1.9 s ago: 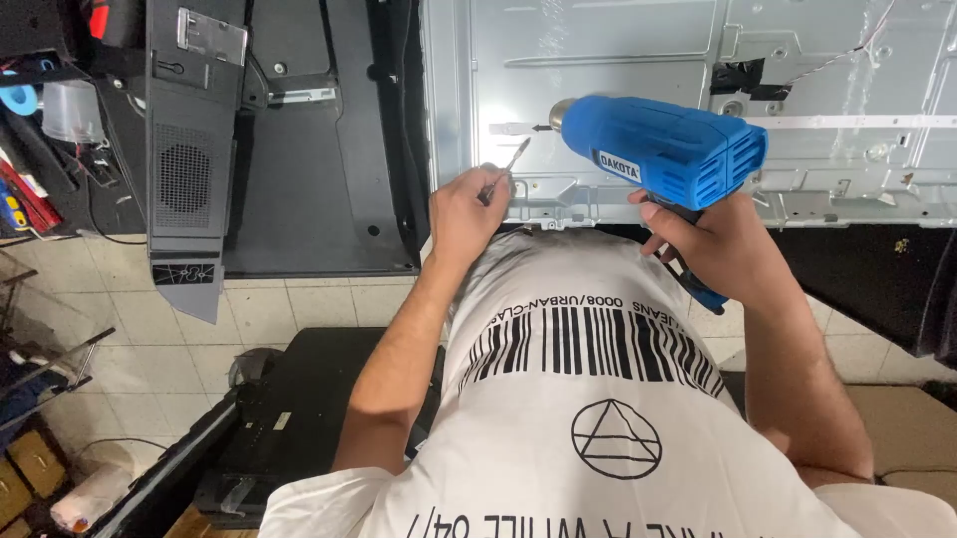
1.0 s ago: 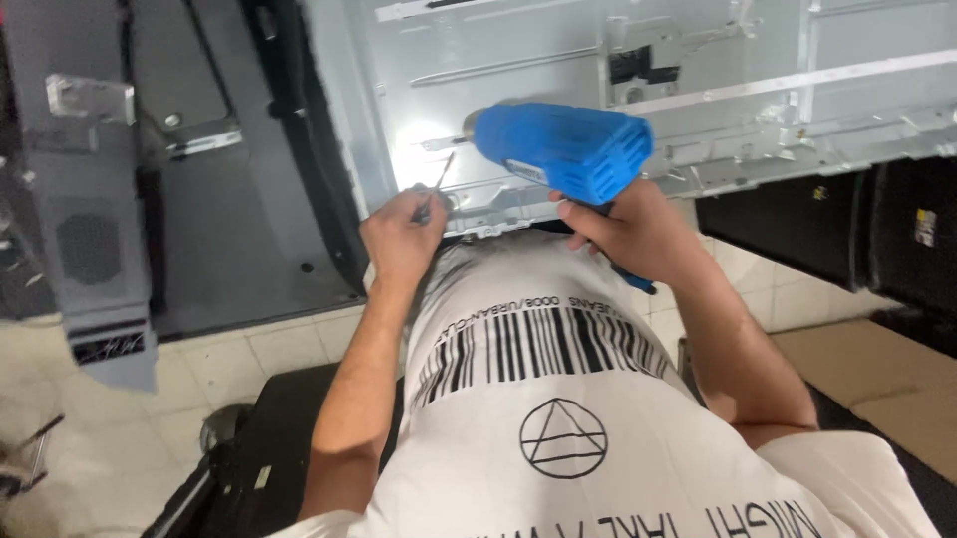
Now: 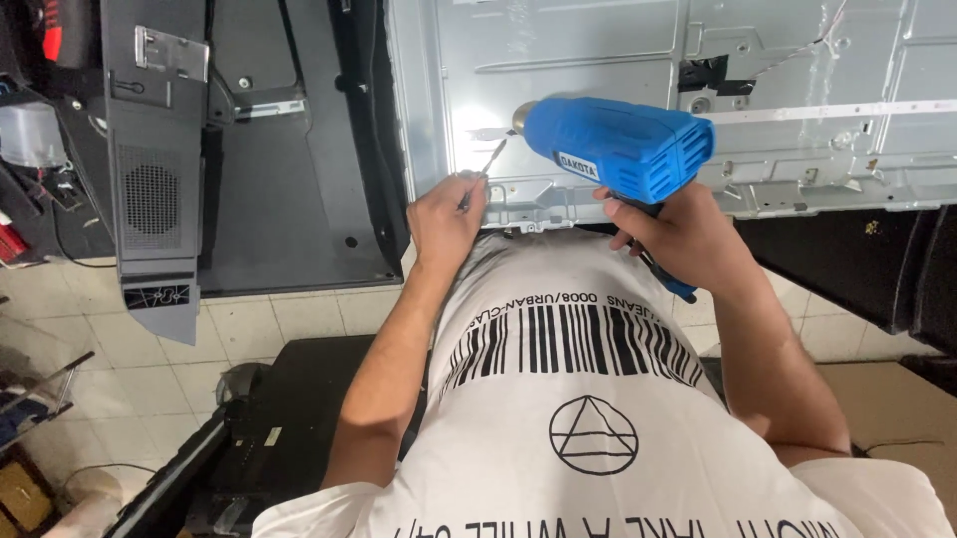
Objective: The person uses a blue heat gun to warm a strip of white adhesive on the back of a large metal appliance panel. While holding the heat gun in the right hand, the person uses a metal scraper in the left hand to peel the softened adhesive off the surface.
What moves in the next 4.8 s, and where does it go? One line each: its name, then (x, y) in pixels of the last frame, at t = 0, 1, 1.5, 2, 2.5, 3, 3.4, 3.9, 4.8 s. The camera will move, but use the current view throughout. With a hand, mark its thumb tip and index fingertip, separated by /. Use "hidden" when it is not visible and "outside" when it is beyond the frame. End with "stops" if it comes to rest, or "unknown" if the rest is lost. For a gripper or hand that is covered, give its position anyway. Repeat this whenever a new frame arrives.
left hand: (481, 178)/(481, 191) (488, 181)/(482, 193) (489, 173)/(482, 184) (486, 166)/(479, 177) (470, 183)/(480, 169) (474, 178)/(485, 169) (477, 182)/(481, 168) (483, 171)/(476, 180) (484, 169)/(483, 178)
right hand: (605, 201)/(597, 190) (606, 201)/(603, 212) (602, 203)/(600, 203) (602, 203)/(597, 207) (605, 204)/(595, 205) (607, 206)/(599, 199) (607, 207)/(599, 200) (613, 206)/(604, 212) (605, 213)/(599, 221)

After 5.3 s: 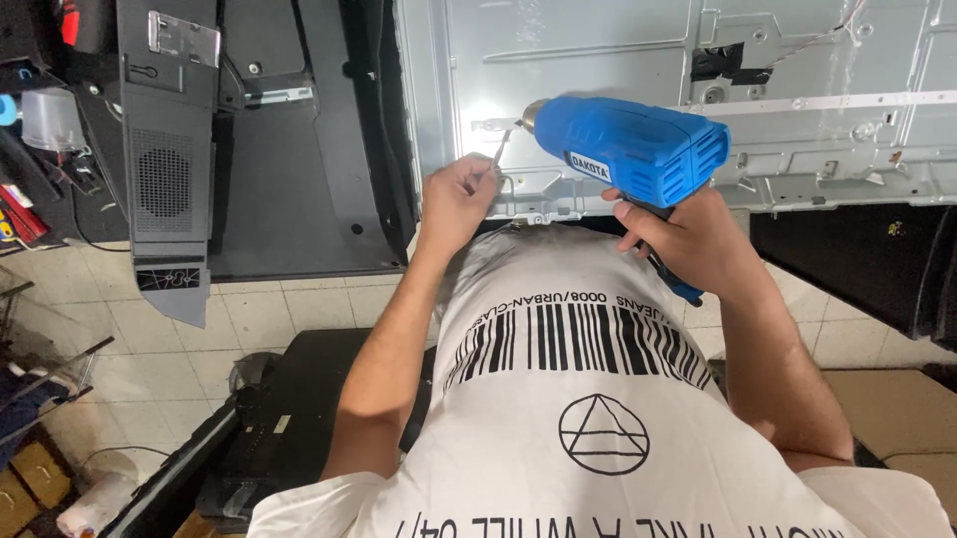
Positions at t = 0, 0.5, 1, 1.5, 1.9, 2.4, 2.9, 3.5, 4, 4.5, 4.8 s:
left hand: (495, 176)/(498, 171) (491, 182)/(495, 167) (489, 181)/(493, 166) (492, 182)/(494, 169) (493, 180)/(494, 166) (493, 167)/(487, 177) (491, 164)/(483, 179) (492, 167)/(495, 173) (480, 185)/(484, 166) (476, 185)/(474, 182) (479, 182)/(478, 180)

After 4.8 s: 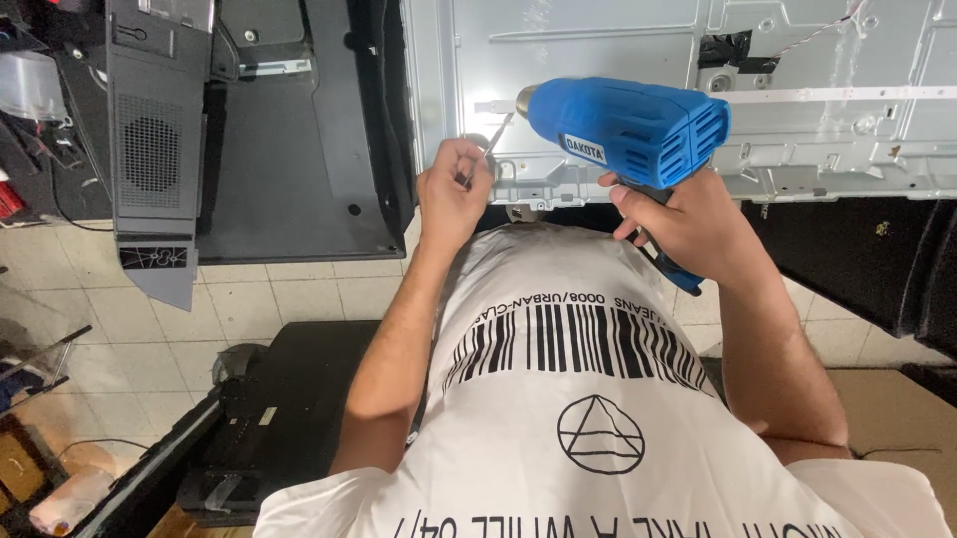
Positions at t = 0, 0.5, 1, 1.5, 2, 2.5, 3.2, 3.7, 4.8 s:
blue heat gun: (625, 130) (636, 131) (724, 136) (754, 163) (725, 181) (714, 197) (700, 199) (702, 193) (699, 187)
thin metal scraper: (492, 143) (488, 146) (502, 138) (499, 61) (529, 67) (539, 83) (545, 88) (542, 100) (543, 103)
left hand: (481, 166)/(480, 164) (483, 160)/(483, 152) (475, 164)/(484, 151) (437, 32)/(450, 62) (508, 46)/(500, 64) (524, 63)/(510, 79) (535, 71)/(550, 63) (489, 72)/(528, 83) (499, 79)/(520, 87)
right hand: (610, 191)/(602, 187) (616, 195)/(612, 185) (694, 196)/(682, 184) (723, 221)/(709, 204) (692, 233)/(684, 216) (682, 247)/(673, 227) (674, 249)/(666, 254) (677, 241)/(662, 235) (674, 232)/(662, 224)

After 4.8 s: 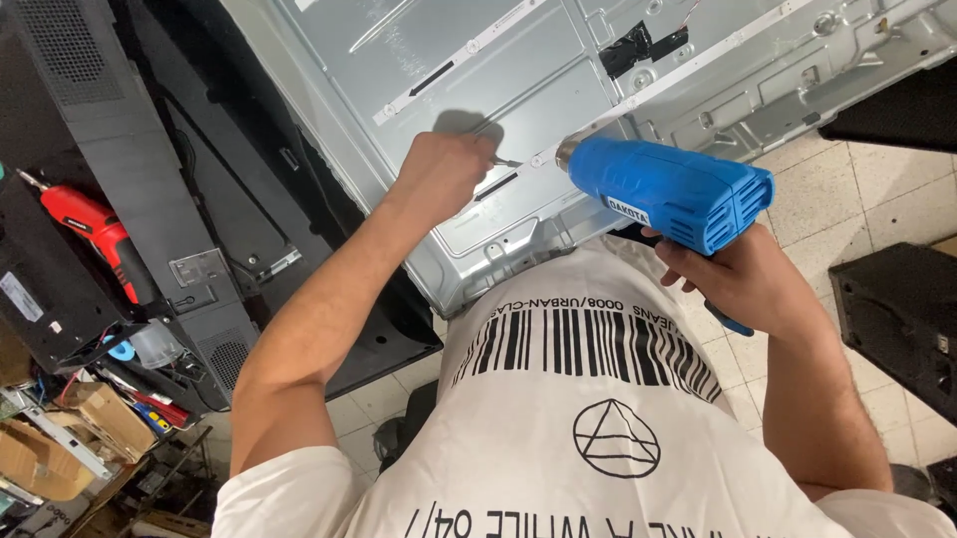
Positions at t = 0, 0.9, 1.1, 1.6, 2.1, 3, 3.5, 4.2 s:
left hand: (457, 164)/(477, 161) (471, 159)/(479, 162) (450, 171)/(478, 165) (455, 176)/(480, 173) (455, 186)/(481, 179) (472, 155)/(483, 160) (496, 149)/(487, 151) (466, 151)/(492, 148)

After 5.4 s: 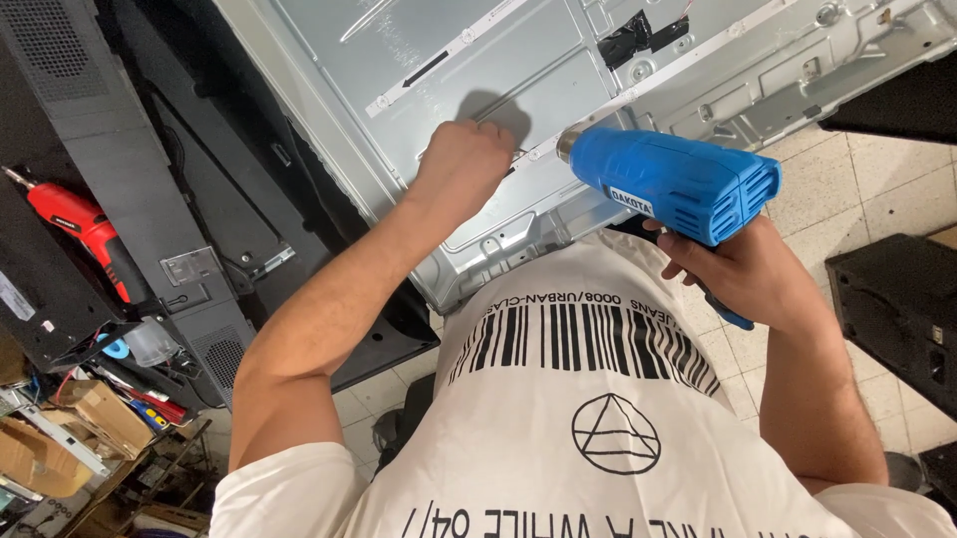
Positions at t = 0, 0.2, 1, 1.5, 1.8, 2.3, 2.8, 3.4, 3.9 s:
blue heat gun: (673, 181) (674, 182) (702, 185) (751, 184) (774, 172) (773, 168) (773, 166) (815, 136) (841, 118)
thin metal scraper: (520, 152) (522, 153) (557, 115) (581, 98) (583, 97) (585, 91) (589, 75) (585, 71) (580, 69)
left hand: (467, 162)/(488, 161) (469, 164)/(489, 160) (514, 116)/(531, 119) (564, 91)/(551, 96) (565, 94)/(553, 95) (568, 82)/(552, 90) (555, 52)/(550, 69) (573, 64)/(552, 57) (574, 75)/(548, 52)
right hand: (664, 239)/(654, 229) (664, 239)/(656, 228) (688, 243)/(685, 245) (723, 242)/(713, 219) (738, 231)/(728, 206) (738, 227)/(728, 200) (740, 224)/(729, 203) (776, 202)/(763, 191) (814, 188)/(790, 185)

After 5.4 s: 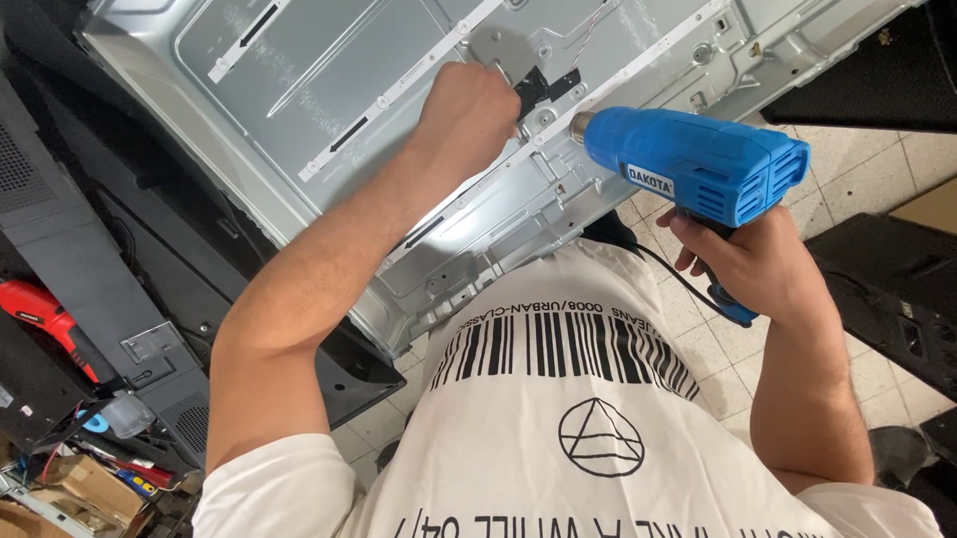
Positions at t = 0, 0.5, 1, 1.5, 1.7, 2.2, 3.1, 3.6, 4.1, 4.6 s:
thin metal scraper: (523, 131) (515, 125) (511, 123) (517, 126) (516, 126) (495, 99) (505, 116) (507, 116) (515, 124) (485, 135)
left hand: (508, 121)/(490, 132) (508, 122)/(480, 119) (510, 121)/(477, 114) (516, 123)/(481, 120) (514, 123)/(482, 122) (456, 79)/(465, 85) (481, 106)/(484, 112) (490, 117)/(482, 105) (478, 108)/(482, 121) (467, 133)/(464, 143)

